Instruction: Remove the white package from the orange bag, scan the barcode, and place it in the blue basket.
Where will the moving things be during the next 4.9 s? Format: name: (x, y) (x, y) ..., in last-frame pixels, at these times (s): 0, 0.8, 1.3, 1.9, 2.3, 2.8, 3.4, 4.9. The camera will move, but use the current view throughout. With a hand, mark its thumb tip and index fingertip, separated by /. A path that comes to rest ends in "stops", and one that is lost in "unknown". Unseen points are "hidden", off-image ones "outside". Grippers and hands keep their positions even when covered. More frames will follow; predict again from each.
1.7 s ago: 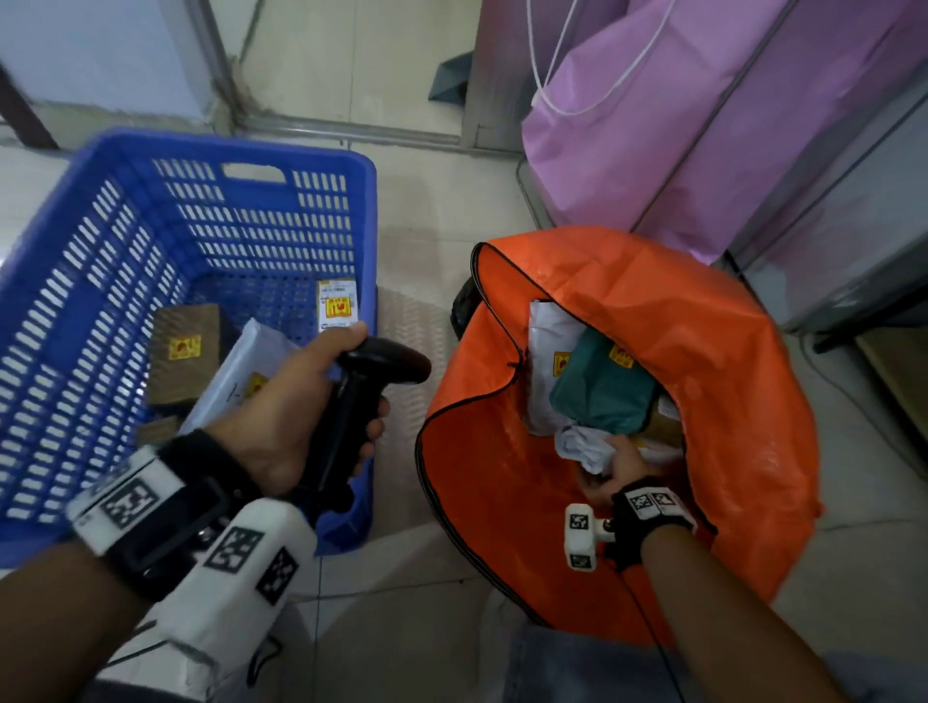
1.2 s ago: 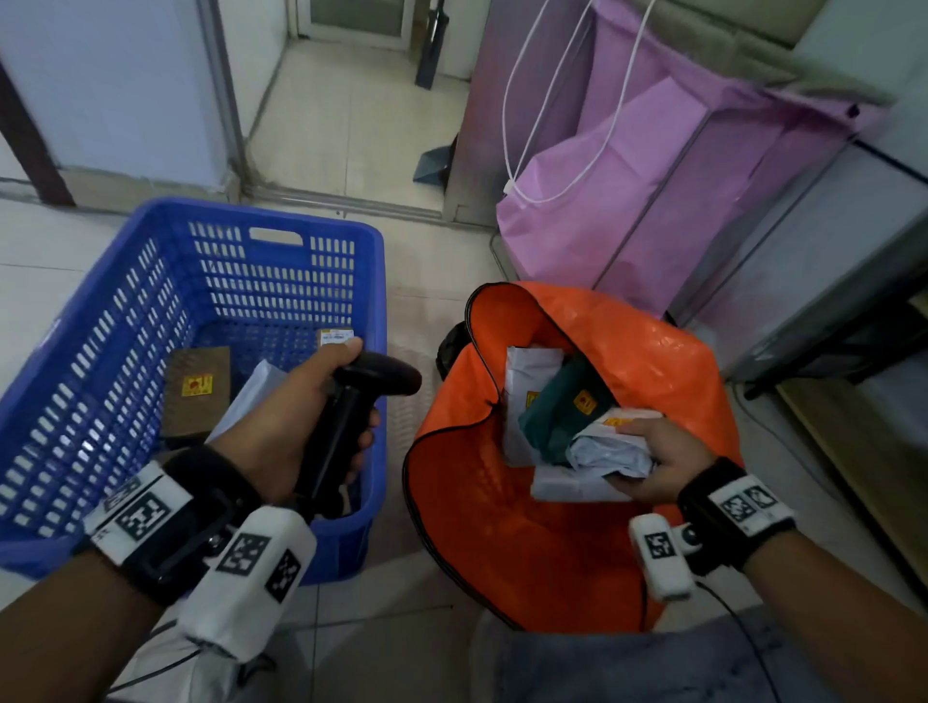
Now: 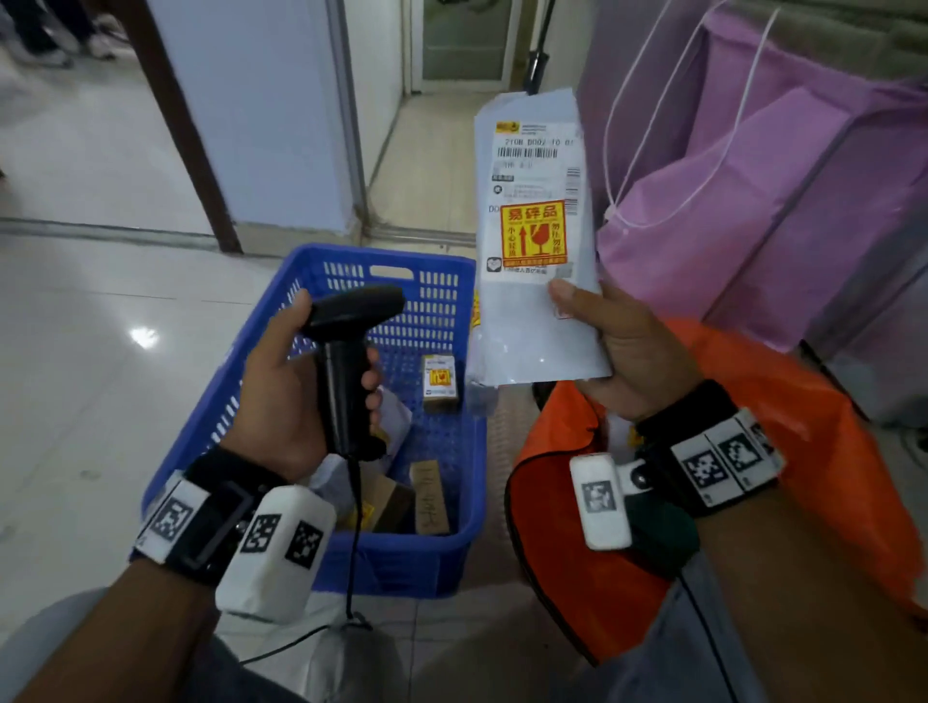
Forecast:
black barcode scanner: (344, 362) (309, 346) (316, 348) (275, 353) (259, 349) (260, 351) (247, 334) (265, 351)
narrow white mailer package: (534, 239) (451, 328) (445, 339) (455, 335) (457, 339) (425, 341) (438, 305) (370, 345)
wide flat white mailer package: (477, 326) (420, 360) (396, 374) (413, 372) (424, 389) (415, 393) (369, 362) (363, 428)
left hand: (308, 294)/(382, 350) (275, 271)/(347, 346) (279, 278)/(353, 347) (238, 271)/(320, 324) (219, 267)/(310, 318) (225, 275)/(297, 325) (306, 325)/(298, 344) (338, 343)/(340, 363)
right hand: (546, 292)/(517, 266) (465, 358)/(454, 349) (467, 377)/(450, 357) (477, 368)/(459, 352) (479, 372)/(465, 357) (476, 395)/(463, 356) (487, 356)/(486, 304) (399, 538)/(408, 344)

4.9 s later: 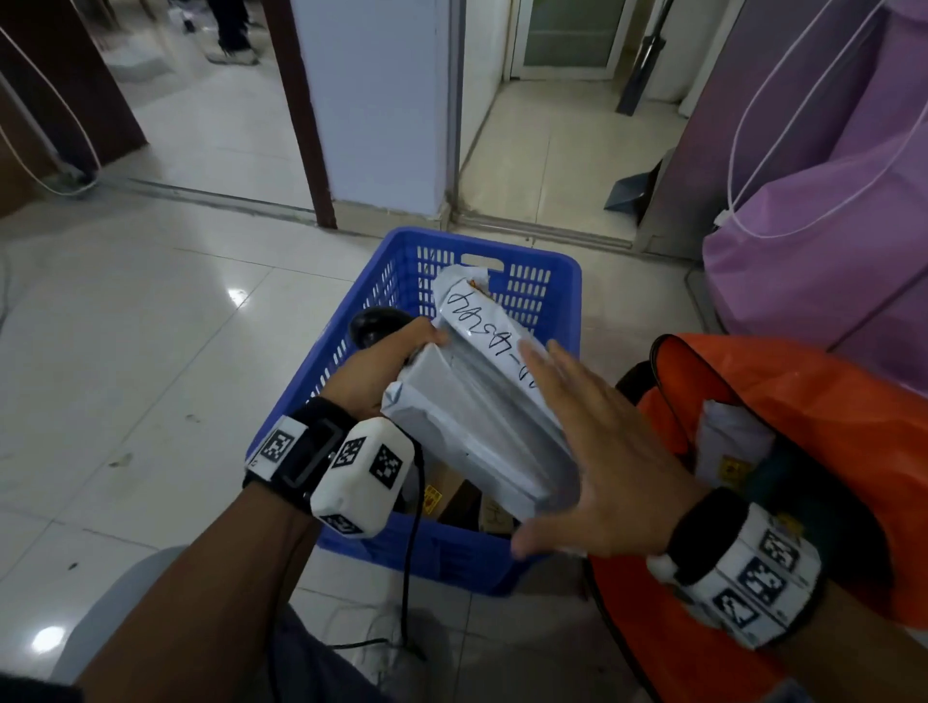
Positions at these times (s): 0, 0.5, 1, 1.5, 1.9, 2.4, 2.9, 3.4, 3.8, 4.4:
black barcode scanner: (377, 333) (410, 365) (404, 369) (398, 369) (390, 358) (400, 366) (401, 363) (355, 353) (401, 369) (595, 463)
narrow white mailer package: (503, 345) (541, 412) (574, 470) (585, 465) (603, 466) (603, 469) (586, 468) (593, 470) (509, 427) (509, 427)
wide flat white mailer package: (476, 428) (529, 395) (560, 381) (569, 372) (595, 371) (594, 377) (573, 372) (583, 376) (437, 411) (437, 411)
left hand: (448, 334)/(445, 353) (432, 312)/(445, 347) (424, 294)/(438, 372) (425, 300)/(435, 368) (413, 282)/(424, 362) (430, 296)/(436, 376) (428, 290)/(439, 372) (375, 267)/(394, 360) (430, 298)/(437, 376) (636, 397)/(642, 452)
right hand: (506, 551)/(529, 346) (533, 419)/(533, 385) (596, 374)/(570, 370) (619, 368)/(589, 362) (653, 372)/(623, 366) (659, 376)/(621, 374) (633, 371)/(599, 368) (638, 377)/(603, 370) (603, 382)/(588, 399) (825, 483)/(814, 491)

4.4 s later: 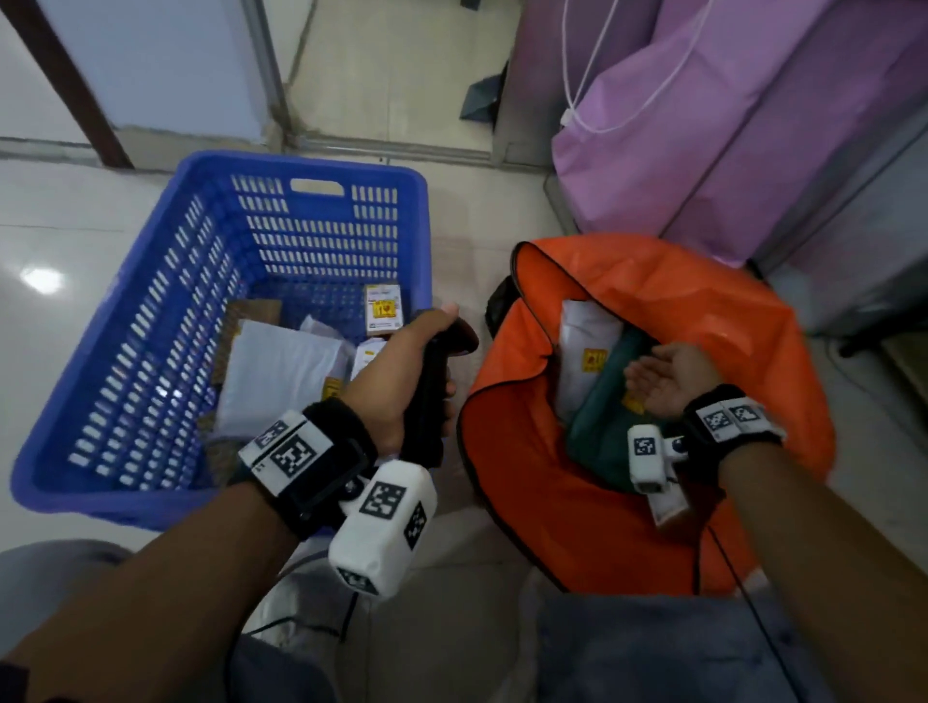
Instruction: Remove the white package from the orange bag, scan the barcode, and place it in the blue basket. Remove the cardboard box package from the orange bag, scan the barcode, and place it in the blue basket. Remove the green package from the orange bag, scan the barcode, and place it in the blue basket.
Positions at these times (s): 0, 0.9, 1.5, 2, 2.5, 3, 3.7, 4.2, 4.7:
black barcode scanner: (431, 384) (426, 404) (426, 411) (402, 385) (373, 359) (323, 347) (280, 312) (365, 340) (378, 349)
small cardboard box with white label: (668, 506) (645, 504) (639, 484) (563, 365) (555, 331) (459, 340) hidden hidden hidden
green plastic mailer package: (609, 420) (609, 420) (609, 420) (609, 420) (609, 420) (609, 420) (609, 420) (609, 420) (637, 398)
left hand: (461, 306)/(477, 362) (466, 342)/(468, 388) (466, 351)/(470, 401) (431, 312)/(446, 365) (397, 270)/(421, 348) (343, 251)/(366, 342) (276, 217)/(322, 304) (353, 264)/(396, 302) (373, 280)/(412, 318)
right hand: (652, 354)/(643, 363) (634, 472)/(666, 494) (605, 461)/(615, 487) (548, 360)/(541, 351) (556, 306)/(541, 289) (485, 316)/(459, 307) (416, 277)/(398, 340) (641, 327)/(626, 347) (620, 443)/(609, 446)

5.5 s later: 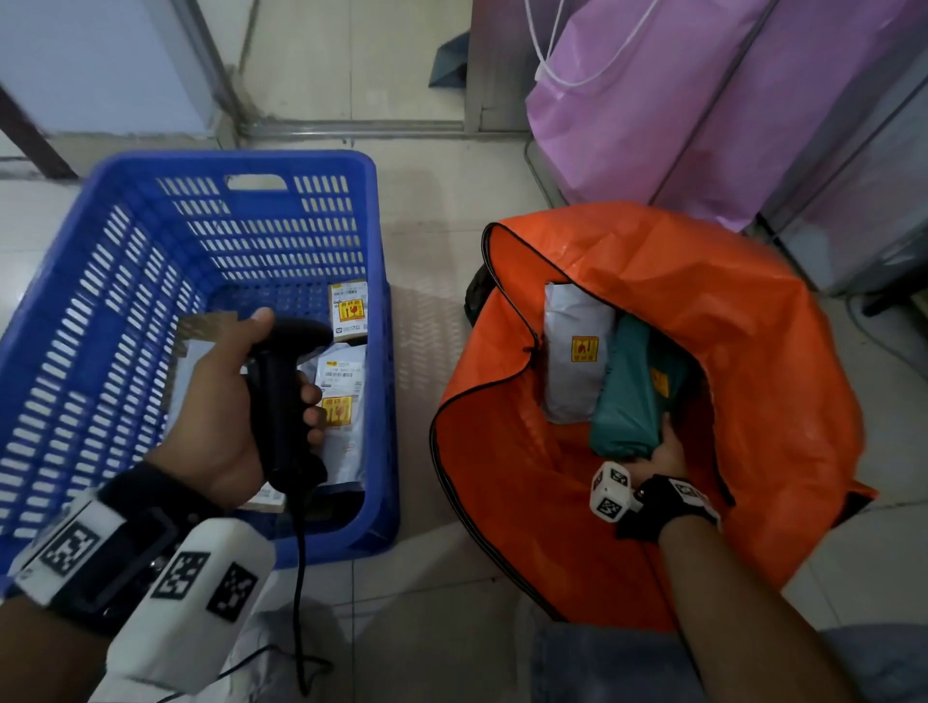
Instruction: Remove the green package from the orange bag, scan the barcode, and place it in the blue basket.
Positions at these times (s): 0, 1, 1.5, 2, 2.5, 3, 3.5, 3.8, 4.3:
black barcode scanner: (280, 394) (9, 399) (134, 444) (155, 453) (168, 474) (108, 474) (81, 478) outside (10, 439)
green plastic mailer package: (635, 387) (369, 430) (376, 438) (382, 422) (414, 400) (416, 397) (419, 394) (352, 347) (279, 312)
left hand: (275, 310)/(307, 376) outside/(73, 335) (134, 338)/(196, 392) (167, 346)/(227, 389) (203, 375)/(247, 453) (148, 374)/(166, 474) (119, 377)/(150, 476) outside/(22, 418) (43, 319)/(89, 431)
right hand: (661, 409)/(625, 411) (434, 480)/(404, 473) (391, 499)/(404, 478) (375, 437)/(373, 410) (438, 390)/(419, 378) (430, 384)/(417, 376) (434, 395)/(419, 381) (340, 347)/(309, 327) (366, 404)/(370, 426)

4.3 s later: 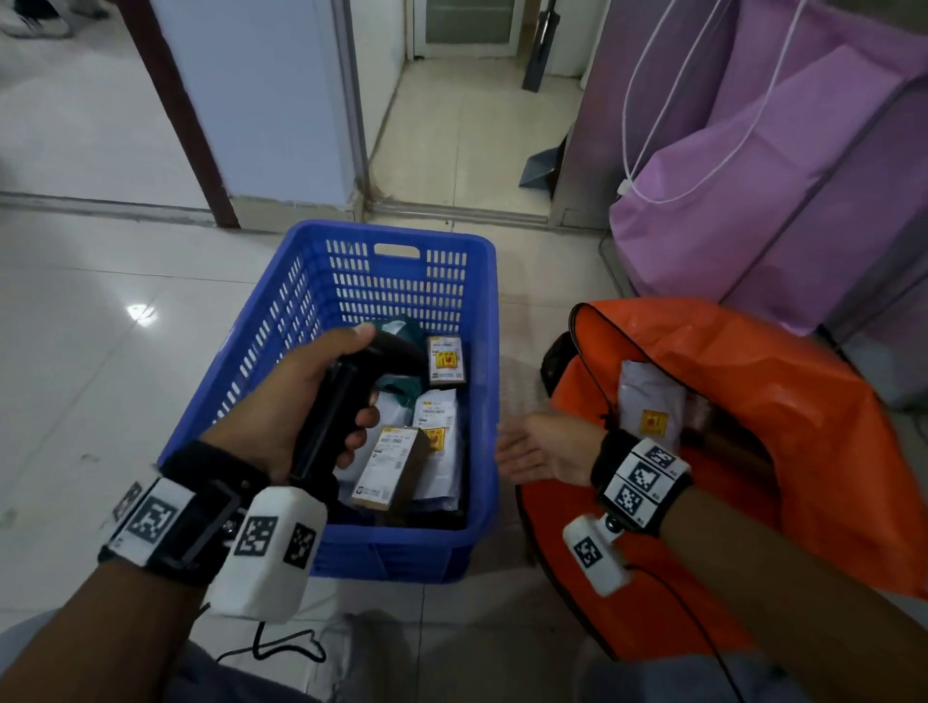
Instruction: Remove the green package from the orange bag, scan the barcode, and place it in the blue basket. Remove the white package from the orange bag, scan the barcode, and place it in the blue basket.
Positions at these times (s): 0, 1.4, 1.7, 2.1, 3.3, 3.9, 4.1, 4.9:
black barcode scanner: (342, 399) (527, 375) (558, 391) (524, 392) (469, 405) (434, 348) (405, 345) (406, 362)
thick white mailer package: (651, 409) (651, 409) (667, 411) (654, 420) (583, 388) (536, 369) (539, 378) (539, 410)
left hand: (377, 330)/(378, 403) (536, 319)/(549, 345) (570, 339)/(582, 368) (541, 349)/(555, 372) (509, 325)/(528, 375) (495, 354)/(495, 337) (449, 311)/(450, 333) (440, 278)/(434, 368)
right hand: (498, 429)/(494, 448) (679, 451)/(664, 457) (686, 427)/(676, 426) (655, 416)/(650, 428) (628, 358)/(627, 326) (566, 346)/(541, 327) (556, 362)/(538, 346) (545, 392)/(534, 382)

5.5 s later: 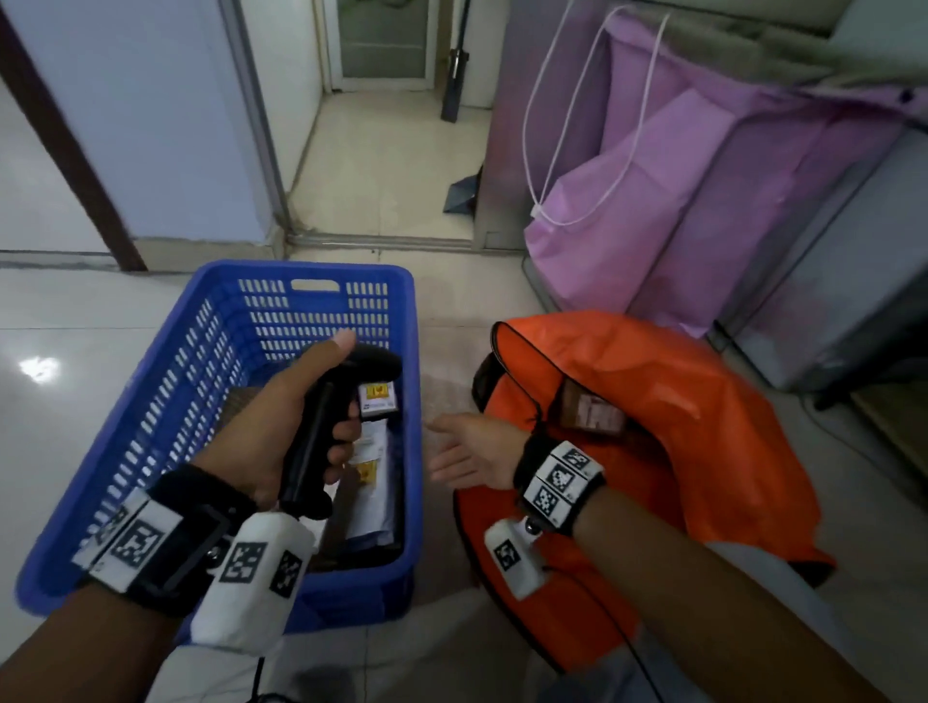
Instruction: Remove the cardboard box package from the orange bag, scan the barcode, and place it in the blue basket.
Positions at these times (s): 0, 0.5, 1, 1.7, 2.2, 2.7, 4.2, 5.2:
black barcode scanner: (326, 417) (420, 404) (494, 401) (474, 411) (485, 417) (475, 425) (317, 438) (220, 402)
thick white mailer package: (355, 443) (257, 454) (257, 454) (257, 454) (257, 454) (257, 454) (257, 454) hidden
large brown cardboard box: hidden hidden hidden (656, 431) (679, 438) (666, 462) (507, 401) (363, 420)
left hand: (355, 339)/(349, 416) (429, 345)/(443, 379) (510, 360)/(504, 390) (499, 370)/(503, 395) (512, 378)/(515, 402) (507, 383)/(507, 410) (331, 344)/(354, 438) (216, 310)/(250, 386)
right hand: (428, 416)/(437, 440) (604, 421)/(591, 429) (606, 410)/(600, 406) (647, 409)/(656, 408) (672, 431)/(696, 426) (657, 441)/(696, 418) (545, 352)/(515, 370) (417, 347)/(396, 388)

